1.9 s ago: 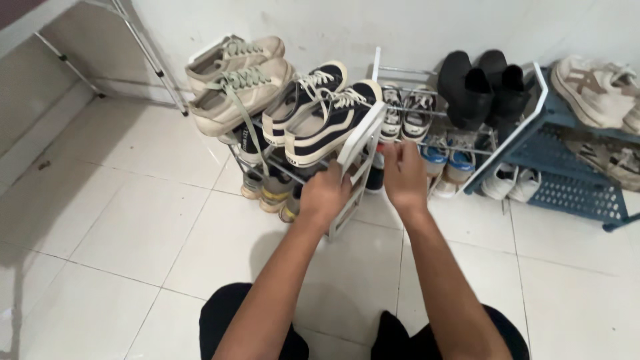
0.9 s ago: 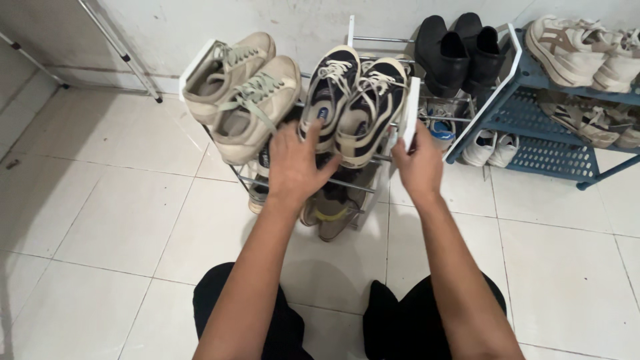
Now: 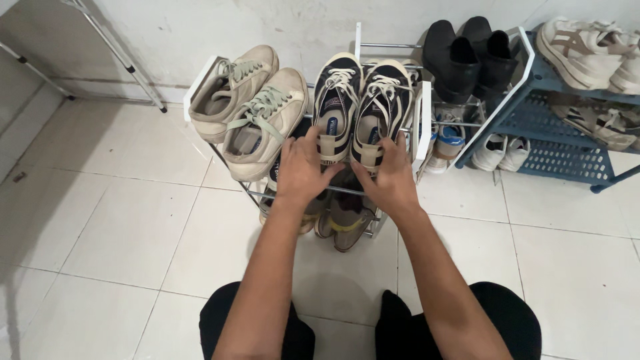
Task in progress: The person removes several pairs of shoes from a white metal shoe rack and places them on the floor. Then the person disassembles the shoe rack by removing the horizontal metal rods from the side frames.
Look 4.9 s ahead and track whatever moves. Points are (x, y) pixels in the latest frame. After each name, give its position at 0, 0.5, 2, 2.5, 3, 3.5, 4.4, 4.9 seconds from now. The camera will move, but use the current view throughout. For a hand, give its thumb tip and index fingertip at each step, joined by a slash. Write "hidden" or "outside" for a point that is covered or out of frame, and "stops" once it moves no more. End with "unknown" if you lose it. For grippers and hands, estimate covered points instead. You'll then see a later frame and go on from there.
black sneaker with cream stripe: (336, 105) (319, 103) (320, 120) (323, 169) (321, 194) (369, 236) (434, 213) (422, 208)
black sneaker with cream stripe: (380, 112) (361, 101) (375, 126) (384, 170) (386, 198) (431, 256) (467, 226) (446, 218)
left hand: (341, 167)/(318, 128) (341, 165)/(308, 130) (341, 186)/(309, 152) (340, 233)/(311, 203) (340, 259)/(309, 234) (380, 299)/(358, 261) (426, 254)/(420, 230) (412, 249)/(409, 233)
right hand: (355, 168)/(383, 140) (356, 162)/(378, 130) (363, 193)/(392, 157) (389, 237)/(408, 211) (394, 262)/(418, 238) (426, 311)/(448, 284) (440, 256)/(455, 246) (424, 253)/(433, 241)

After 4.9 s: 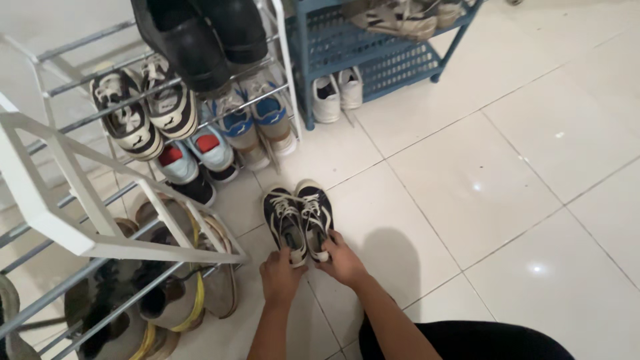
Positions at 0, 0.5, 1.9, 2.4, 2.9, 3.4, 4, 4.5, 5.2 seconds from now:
grey shoe with yellow sole: (110, 315) (110, 315) (106, 312) (115, 313) (99, 347) outside outside (330, 240) (339, 191)
grey shoe with yellow sole: (172, 280) (172, 280) (166, 265) (165, 275) (163, 293) (182, 311) (274, 337) (369, 215) (377, 186)
left hand: (305, 269)/(291, 254) (307, 257)/(291, 246) outside/(110, 348) (151, 348)/(120, 339) outside outside outside (336, 272)/(328, 261) (356, 241)/(356, 229)
right hand: (318, 266)/(320, 245) (319, 258)/(320, 247) (167, 343)/(172, 292) (183, 327)/(180, 299) (185, 338)/(178, 309) (225, 350)/(213, 324) (316, 354)/(301, 315) (388, 254)/(390, 223) (387, 225)/(392, 207)

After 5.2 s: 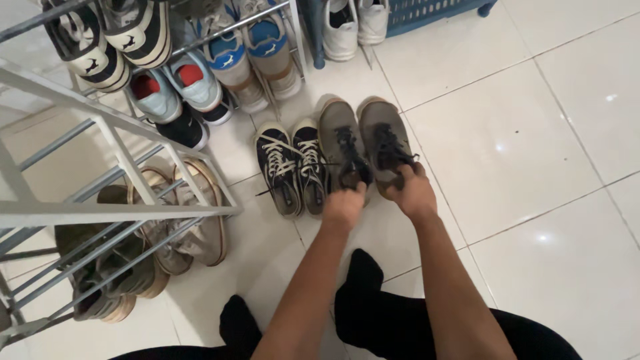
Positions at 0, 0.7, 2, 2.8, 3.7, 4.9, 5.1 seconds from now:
grey shoe with yellow sole: (343, 145) (354, 148) (365, 146) stops
grey shoe with yellow sole: (387, 143) (392, 135) (401, 141) stops
beige sneaker with green laces: hidden hidden outside outside outside (132, 203) (177, 202)
beige sneaker with green laces: hidden hidden outside outside outside (232, 147) (256, 159)
left hand: (354, 200)/(357, 187) (339, 200)/(339, 190) outside outside outside (180, 293)/(123, 279) (213, 273)/(170, 254)
right hand: (390, 188)/(400, 169) (380, 183)/(394, 161) outside outside outside (210, 282)/(212, 245) (237, 255)/(242, 222)

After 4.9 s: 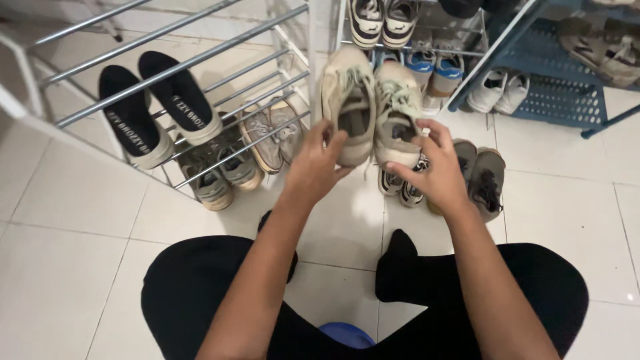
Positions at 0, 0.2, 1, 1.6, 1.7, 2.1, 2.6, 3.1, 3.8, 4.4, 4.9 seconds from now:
beige sneaker with green laces: (348, 103) (349, 124) (333, 152) (336, 159) stops
beige sneaker with green laces: (397, 112) (391, 131) (364, 151) stops
black slip-on shoe with lettering: (133, 115) (133, 115) (133, 115) (133, 115) (133, 115) (133, 115) (120, 114) (141, 134) (327, 161) (509, 185) (531, 188)
black slip-on shoe with lettering: (180, 97) (180, 97) (180, 97) (180, 97) (180, 97) (180, 97) (165, 96) (189, 123) (385, 152) (578, 198) (593, 196)
left hand: (351, 170)/(344, 135) (352, 180)/(346, 147) (333, 195)/(331, 181) (329, 181)/(323, 171) (314, 171)/(302, 160) (184, 153)/(162, 143) (160, 138)/(139, 135) (158, 158)/(144, 158) (332, 189)/(329, 179) (513, 207)/(516, 199) (530, 207)/(535, 204)
right hand: (389, 167)/(410, 143) (384, 172)/(401, 153) (362, 189)/(370, 182) (344, 171)/(350, 161) (317, 160)/(325, 141) (193, 145)/(205, 109) (192, 127)/(203, 110) (221, 139)/(230, 131) (409, 192)/(416, 184) (565, 241)/(576, 237) (569, 227)/(580, 226)

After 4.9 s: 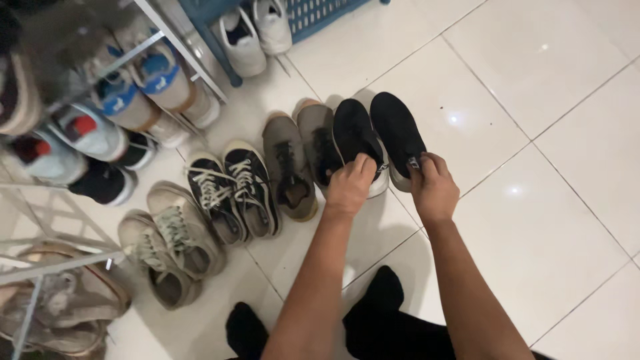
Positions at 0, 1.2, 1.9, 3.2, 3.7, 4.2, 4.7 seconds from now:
black slip-on shoe with lettering: (359, 142) (374, 135) stops
black slip-on shoe with lettering: (399, 138) (398, 117) (402, 139) stops
light grey canvas sneaker: (50, 330) (50, 330) (50, 330) (50, 330) (50, 330) (6, 340) (28, 327)
light grey canvas sneaker: (70, 285) (70, 285) (70, 285) (70, 285) (70, 285) (43, 300) (88, 311)
left hand: (367, 170)/(368, 165) (316, 199)/(315, 184) (131, 334)/(103, 320) outside outside (76, 335)/(57, 343) (76, 324)/(64, 320)
right hand: (413, 166)/(421, 159) (370, 166)/(386, 140) (143, 302)/(123, 274) (68, 296)/(37, 266) (62, 324)/(52, 308) (79, 323)/(66, 325) (97, 326)/(83, 328)

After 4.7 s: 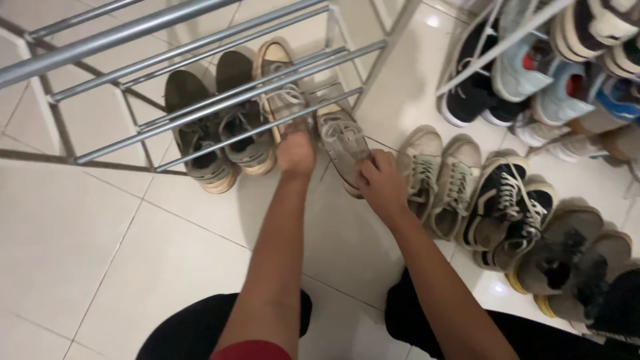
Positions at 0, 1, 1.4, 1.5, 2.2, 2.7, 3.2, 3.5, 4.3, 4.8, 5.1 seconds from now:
light grey canvas sneaker: (282, 95) (403, 182) (414, 180) (416, 178) (411, 178) stops
light grey canvas sneaker: (344, 147) (457, 189) (460, 190) (455, 186) (469, 185) (465, 194) stops
olive green Nike sneaker: (198, 132) (198, 132) (198, 132) (198, 132) (198, 132) (198, 132) (195, 125) (192, 137) (279, 201) (508, 216) (570, 213)
olive green Nike sneaker: (244, 113) (244, 113) (244, 113) (244, 113) (244, 113) (244, 113) (239, 109) (234, 119) (337, 202) (580, 241) (624, 244)
left hand: (307, 135)/(301, 121) (382, 200)/(374, 191) (404, 204)/(402, 195) (407, 204)/(405, 196) (393, 216)/(386, 196) (317, 199)/(308, 182) (223, 181)/(205, 161) (214, 187)/(214, 179) (293, 246)/(297, 233) (466, 268)/(486, 259) (528, 255)/(541, 250)
right hand: (360, 175)/(359, 168) (462, 223)/(469, 218) (463, 230)/(470, 222) (454, 229)/(457, 219) (430, 216)/(456, 198) (327, 199)/(332, 179) (254, 178)/(249, 139) (255, 172)/(254, 156) (360, 253)/(363, 237) (569, 306)/(592, 295) (600, 289)/(617, 279)

